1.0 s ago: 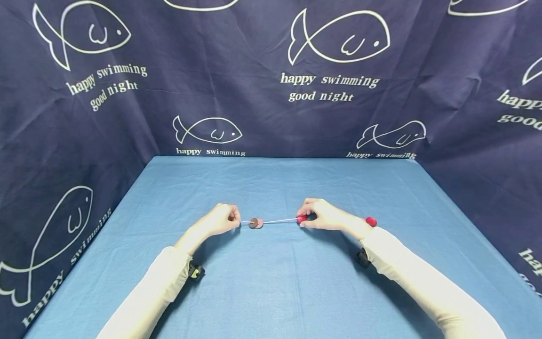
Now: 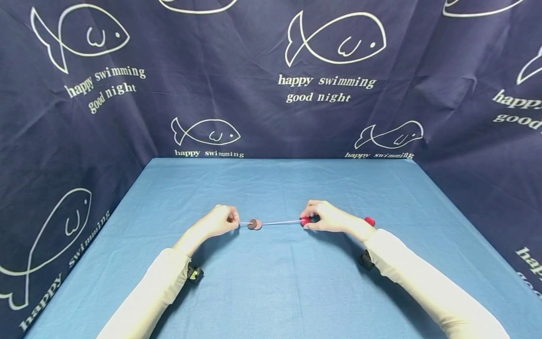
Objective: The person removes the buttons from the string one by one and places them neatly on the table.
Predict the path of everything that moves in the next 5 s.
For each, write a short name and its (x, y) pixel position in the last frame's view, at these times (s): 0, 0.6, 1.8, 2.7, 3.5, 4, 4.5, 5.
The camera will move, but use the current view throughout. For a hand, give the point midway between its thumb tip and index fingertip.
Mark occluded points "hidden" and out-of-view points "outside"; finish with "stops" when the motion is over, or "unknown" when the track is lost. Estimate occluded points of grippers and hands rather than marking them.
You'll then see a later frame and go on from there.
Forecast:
red button: (305, 221) (307, 220) (311, 220) (315, 221) stops
right hand: (308, 225) (310, 223) (315, 222) (319, 222) (322, 223) (322, 224) (321, 218) (312, 213)

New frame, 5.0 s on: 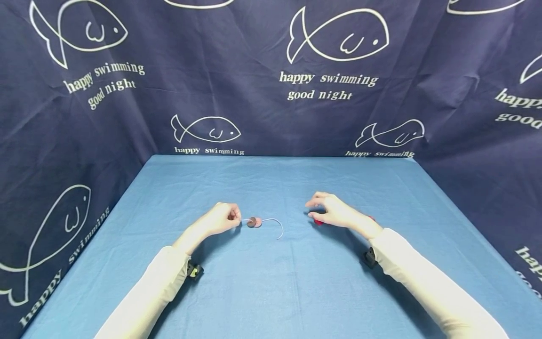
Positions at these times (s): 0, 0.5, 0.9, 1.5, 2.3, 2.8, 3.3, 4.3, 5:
white string: (272, 218) (272, 219) (272, 219) (273, 220) (266, 220) (280, 232) stops
right hand: (313, 212) (302, 207) (295, 208) (286, 211) (272, 214) (266, 219) (262, 224) stops

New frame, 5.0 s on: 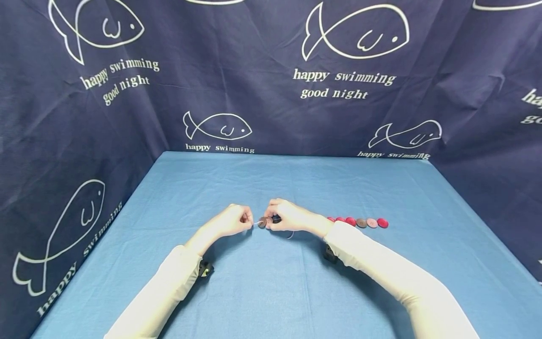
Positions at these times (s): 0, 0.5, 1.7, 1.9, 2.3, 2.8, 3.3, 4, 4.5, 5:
white string: (291, 234) (256, 223) (258, 223) (258, 223) (270, 222) (273, 222) (275, 221) (277, 221) stops
pink button: (269, 221) (270, 222) (273, 221) (274, 221) (276, 220) (281, 220) (284, 220) (287, 220) (291, 219) (293, 219)
right hand: (272, 225) (273, 226) (276, 224) (278, 223) (280, 223) (283, 222) (287, 222) (291, 221) (293, 221) (297, 221)

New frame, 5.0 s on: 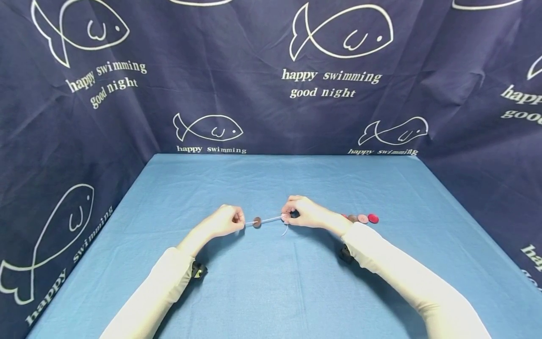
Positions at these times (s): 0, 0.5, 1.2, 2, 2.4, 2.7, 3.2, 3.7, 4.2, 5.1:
pink button: (285, 218) (288, 218) (291, 219) (294, 219) (297, 219) (298, 219) (302, 220) (304, 221) stops
right hand: (289, 219) (291, 219) (295, 221) (298, 221) (300, 221) (302, 221) (305, 221) (308, 223) stops

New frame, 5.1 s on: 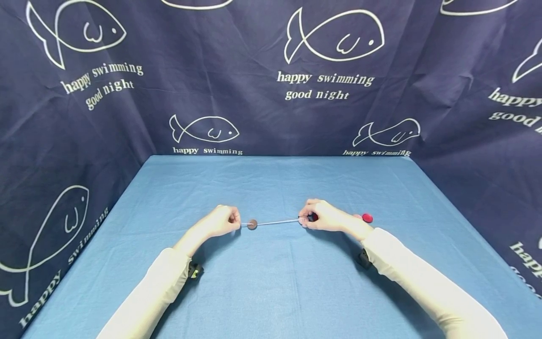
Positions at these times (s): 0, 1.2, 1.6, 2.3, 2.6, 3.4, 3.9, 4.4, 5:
white string: (272, 223) (273, 223) (272, 223) (272, 223) (254, 224) (263, 233) stops
right hand: (307, 223) (310, 222) (310, 221) (310, 222) (312, 221) (312, 222) (310, 222) (308, 217) (305, 212)

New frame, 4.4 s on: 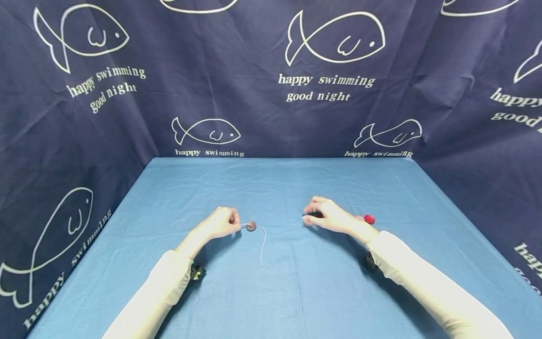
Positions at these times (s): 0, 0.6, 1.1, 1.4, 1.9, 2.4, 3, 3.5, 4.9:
right hand: (310, 218) (307, 213) (299, 212) (293, 212) (279, 213) (268, 215) (259, 218) (254, 220) (254, 227)

